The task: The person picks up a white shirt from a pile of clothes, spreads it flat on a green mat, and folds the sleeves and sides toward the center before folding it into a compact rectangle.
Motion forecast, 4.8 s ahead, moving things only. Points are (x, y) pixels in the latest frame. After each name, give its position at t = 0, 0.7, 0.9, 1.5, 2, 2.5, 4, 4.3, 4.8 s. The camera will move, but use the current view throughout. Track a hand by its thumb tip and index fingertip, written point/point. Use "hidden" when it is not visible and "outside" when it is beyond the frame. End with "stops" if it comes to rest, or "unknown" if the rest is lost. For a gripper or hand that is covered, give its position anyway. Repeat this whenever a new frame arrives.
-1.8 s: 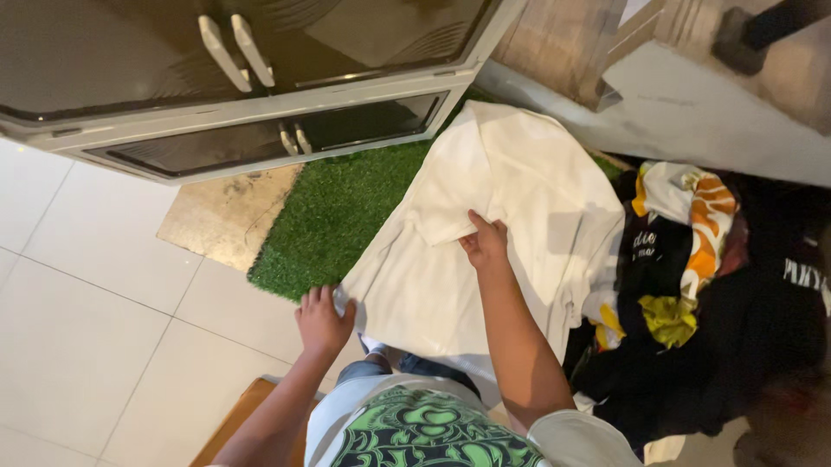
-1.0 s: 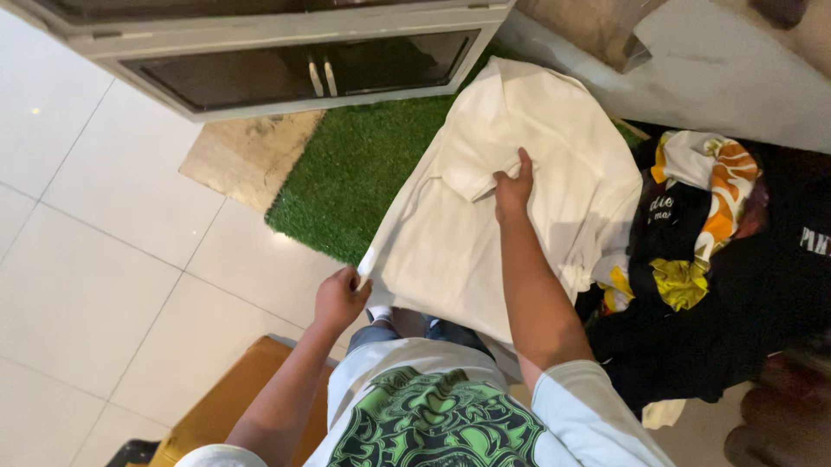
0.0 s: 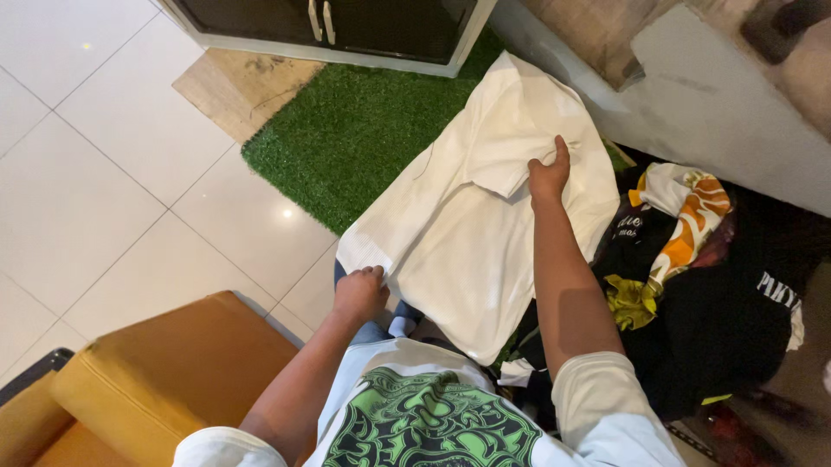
white shirt: (483, 208) (490, 209) (488, 208) (486, 195) (494, 188) (496, 188) (488, 206) stops
left hand: (383, 289)/(377, 282) (360, 246)/(345, 235) (350, 236)/(341, 229) (353, 224)/(343, 219) (350, 210)/(342, 216) (347, 206)/(342, 210) (430, 146)/(425, 145) (398, 107)/(391, 109) (436, 146)/(432, 137)
right hand: (532, 165)/(559, 138) (482, 235)/(501, 212) (436, 283)/(438, 259) (392, 268)/(401, 263) (384, 250)/(394, 256) (379, 252)/(389, 255) (437, 191)/(443, 185) (446, 193)/(450, 191) (489, 86)/(502, 66)

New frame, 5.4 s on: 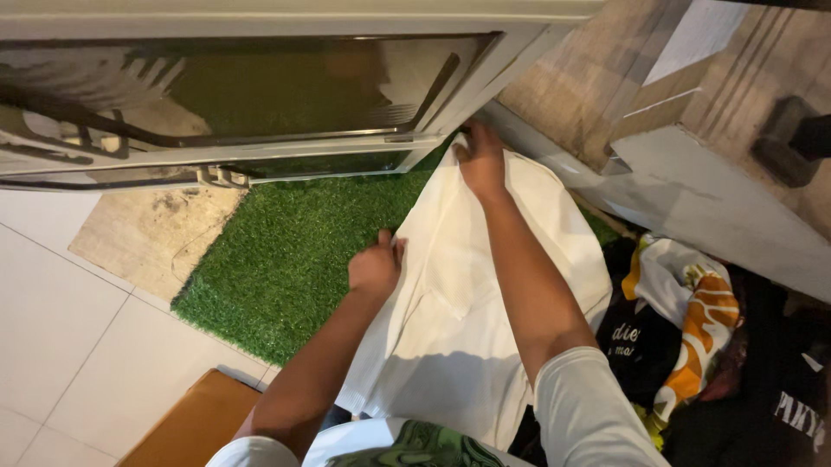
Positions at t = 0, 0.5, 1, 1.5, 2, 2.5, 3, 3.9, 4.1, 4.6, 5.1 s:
white shirt: (478, 288) (477, 285) (477, 281) (492, 273) (486, 265) (478, 278) (471, 292) (477, 292) (478, 295) (465, 293) (464, 294)
left hand: (402, 241)/(387, 243) (362, 297)/(355, 292) (351, 324)/(343, 314) (340, 360)/(338, 342) (339, 358)/(334, 341) (302, 347)/(298, 335) (403, 340)/(393, 326) (488, 167)/(474, 150) (486, 187)/(466, 185) (432, 270)/(428, 266) (398, 269)/(386, 269)
right hand: (457, 146)/(462, 123) (410, 319)/(417, 313) (383, 351)/(402, 334) (373, 377)/(383, 364) (380, 378)/(387, 369) (476, 305)/(480, 302) (504, 252)/(511, 259) (514, 267)/(534, 254) (506, 270)/(527, 254) (472, 195)/(455, 173) (463, 166)/(463, 163)

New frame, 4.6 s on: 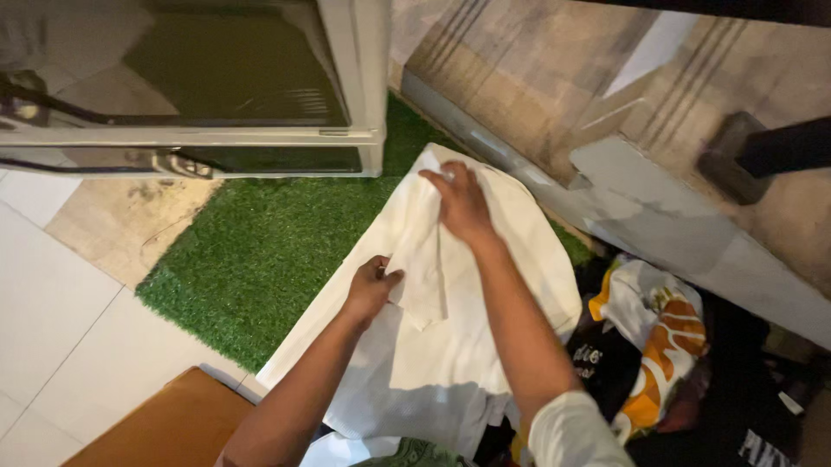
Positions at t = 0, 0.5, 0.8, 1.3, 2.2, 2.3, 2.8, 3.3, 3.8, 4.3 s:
left hand: (402, 273)/(401, 269) (367, 270)/(357, 269) (363, 275)/(354, 268) (362, 282)/(348, 274) (425, 244)/(415, 203) (425, 244)/(415, 204) (426, 175)/(435, 162) (434, 159)/(431, 148) (432, 163)/(425, 155) (393, 231)/(378, 228)
right hand: (445, 200)/(427, 177) (441, 170)/(441, 168) (441, 173)/(443, 170) (433, 187)/(442, 185) (407, 320)/(422, 302) (407, 326)/(421, 308) (408, 325)/(419, 309) (404, 314)/(418, 307) (406, 316)/(419, 320) (405, 316)/(421, 324)

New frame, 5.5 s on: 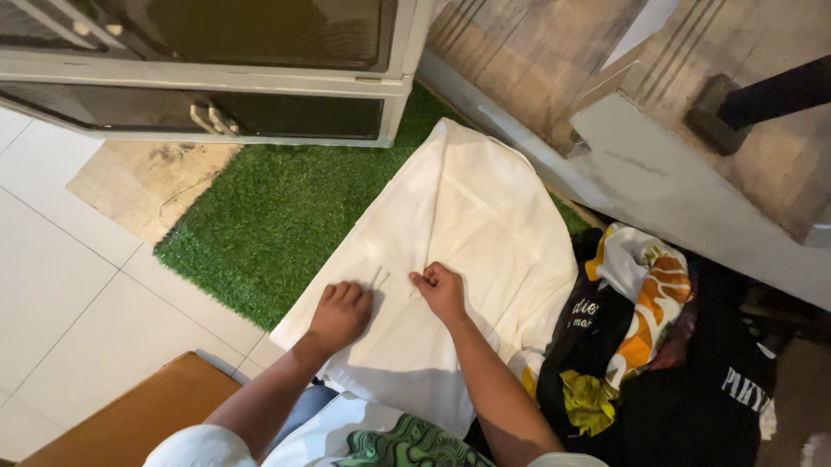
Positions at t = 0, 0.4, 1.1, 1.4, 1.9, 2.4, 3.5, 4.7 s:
white shirt: (436, 275) (447, 267) (445, 245) (451, 245) (453, 246) (459, 246) (451, 236) (457, 257)
left hand: (368, 308)/(369, 296) (342, 335)/(344, 314) (295, 315)/(289, 303) (302, 303)/(300, 300) (318, 295)/(315, 293) (309, 293)/(310, 295) (305, 283)/(300, 283) (310, 292)/(309, 287)
right hand: (411, 274)/(426, 283) (424, 261)/(438, 268) (338, 347)/(347, 340) (339, 323)/(357, 319) (342, 325)/(348, 319) (341, 332)/(350, 329) (404, 240)/(408, 241) (438, 363)/(446, 360)

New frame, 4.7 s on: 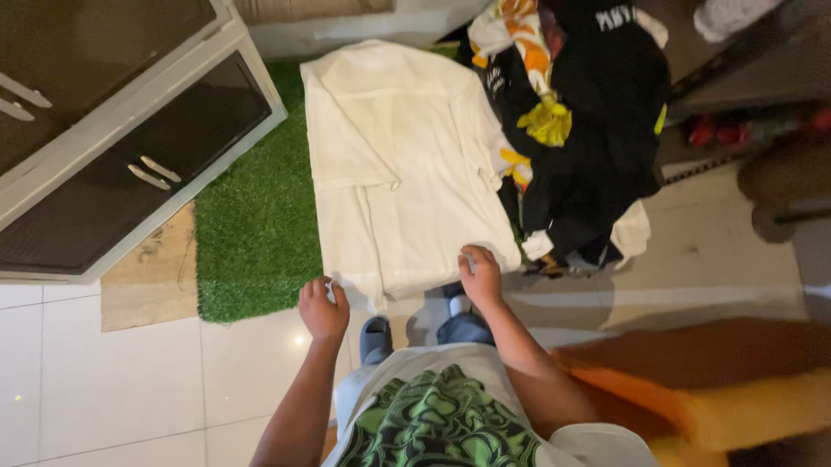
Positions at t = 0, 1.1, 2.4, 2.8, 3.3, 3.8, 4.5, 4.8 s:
white shirt: (405, 171) (398, 185) (384, 181) (385, 187) (380, 191) (383, 182) (410, 175) (411, 179)
left hand: (333, 283)/(330, 281) (493, 262)/(483, 259) (451, 176)/(446, 171) (377, 153)/(371, 146) (391, 176)/(387, 190) (396, 158)/(398, 166) (428, 87)/(431, 90) (427, 83)/(432, 88)
right hand: (461, 256)/(464, 249) (488, 176)/(488, 168) (467, 186)/(469, 185) (462, 201)/(470, 198) (462, 201)/(470, 198) (474, 243)/(477, 237) (504, 264)/(511, 264) (516, 283)/(523, 271)

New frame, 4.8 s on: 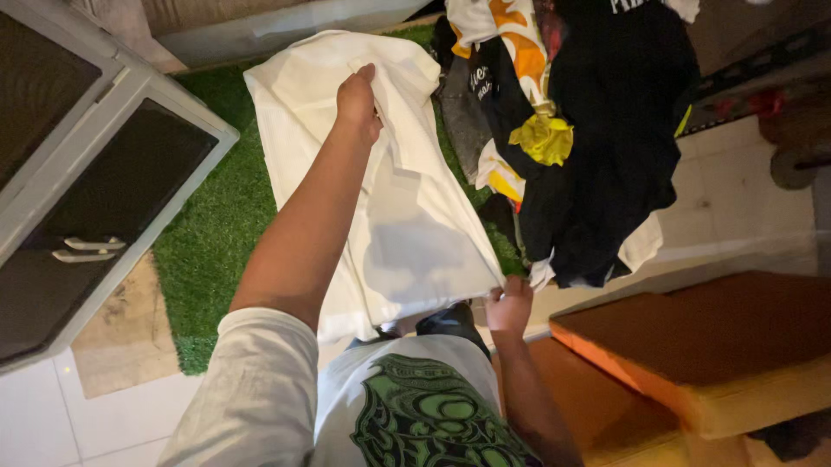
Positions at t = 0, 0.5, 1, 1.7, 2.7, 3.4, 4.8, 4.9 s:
white shirt: (370, 188) (365, 192) (362, 190) (358, 192) (340, 192) (334, 199) (336, 190) (336, 191)
left hand: (372, 66)/(381, 67) (361, 51)/(374, 52) (347, 64)/(350, 65) (406, 297)/(393, 294) (405, 316)/(396, 314) (393, 321)/(389, 320) (391, 312)/(383, 304) (386, 292)/(377, 282)
right hand: (501, 288)/(507, 275) (450, 312)/(460, 299) (407, 322)/(417, 299) (452, 304)/(464, 299) (454, 286)/(458, 282) (438, 290)/(443, 284) (439, 267)/(443, 267) (439, 258)/(442, 256)

